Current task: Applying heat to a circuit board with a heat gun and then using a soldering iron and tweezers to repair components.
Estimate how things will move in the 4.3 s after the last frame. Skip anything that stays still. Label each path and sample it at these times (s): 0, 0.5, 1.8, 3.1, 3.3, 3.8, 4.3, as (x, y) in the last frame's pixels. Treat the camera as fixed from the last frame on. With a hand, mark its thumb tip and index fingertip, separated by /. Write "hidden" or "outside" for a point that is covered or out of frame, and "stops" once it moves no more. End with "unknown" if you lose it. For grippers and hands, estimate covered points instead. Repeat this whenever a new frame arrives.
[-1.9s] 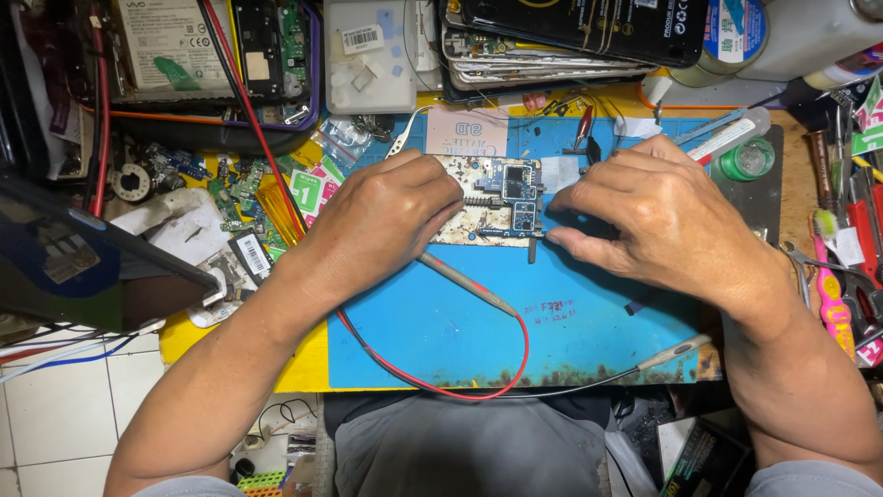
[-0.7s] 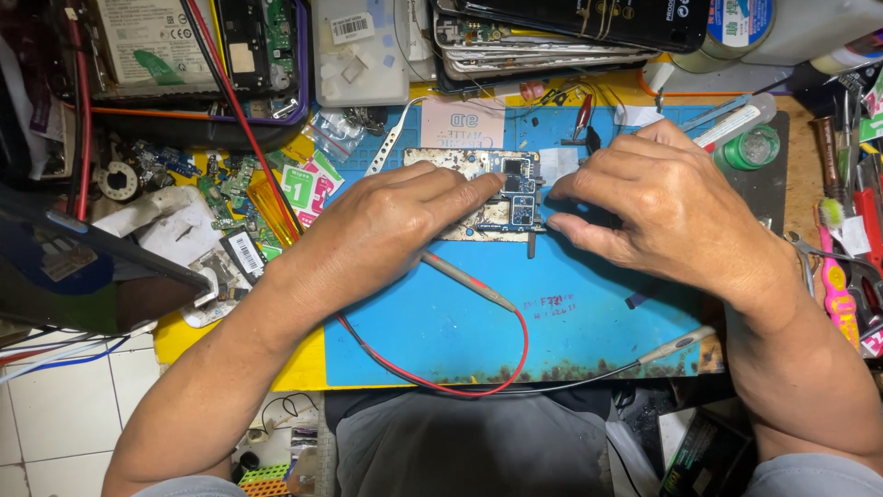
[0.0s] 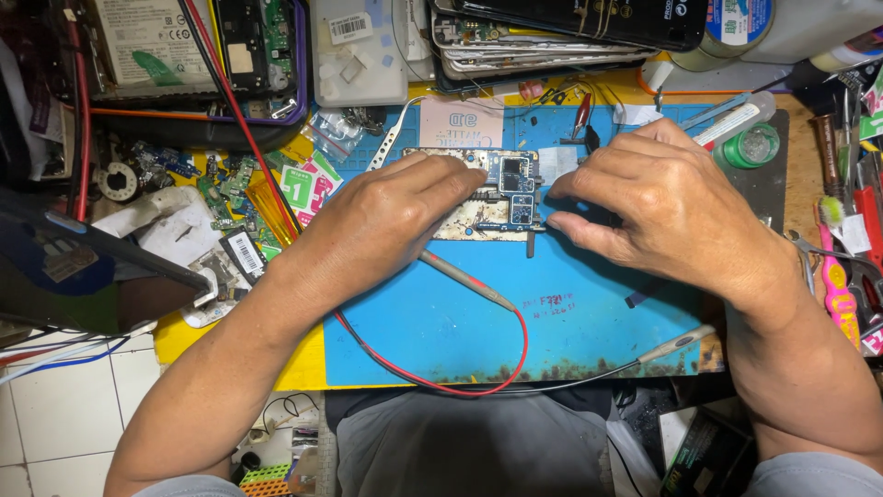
red multimeter probe: (468, 282) (468, 282) (468, 282) (468, 282) (473, 282) (493, 295) (466, 273)
black multimeter probe: (686, 340) (686, 340) (686, 340) (686, 340) (686, 340) (697, 339) (748, 368)
left hand: (447, 202)/(480, 176) (450, 196)/(447, 175) (449, 199)/(418, 190) (470, 215)/(430, 208) (436, 277)/(432, 248) (452, 255)/(465, 244) (500, 274)/(507, 233)
right hand: (551, 216)/(566, 193) (548, 224)/(569, 199) (551, 233)/(572, 217) (526, 301)/(513, 268) (687, 298)/(660, 268) (711, 354)/(700, 326) (694, 339)/(716, 311)

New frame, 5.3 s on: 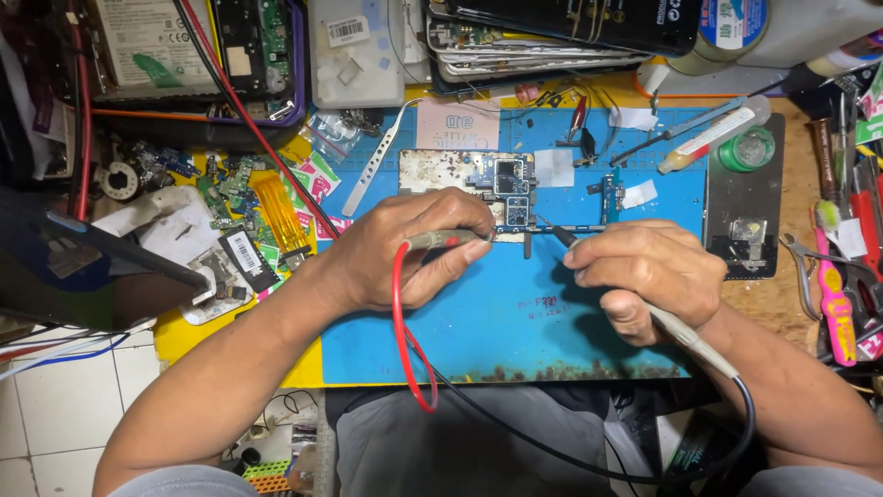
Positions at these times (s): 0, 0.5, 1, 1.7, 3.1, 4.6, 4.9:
black multimeter probe: (651, 312) (644, 308) (639, 307) (616, 300) stops
right hand: (618, 300)/(584, 279) (608, 293)/(581, 279) (603, 289)/(576, 278) (576, 279)/(566, 276) (568, 281)/(556, 278) stops

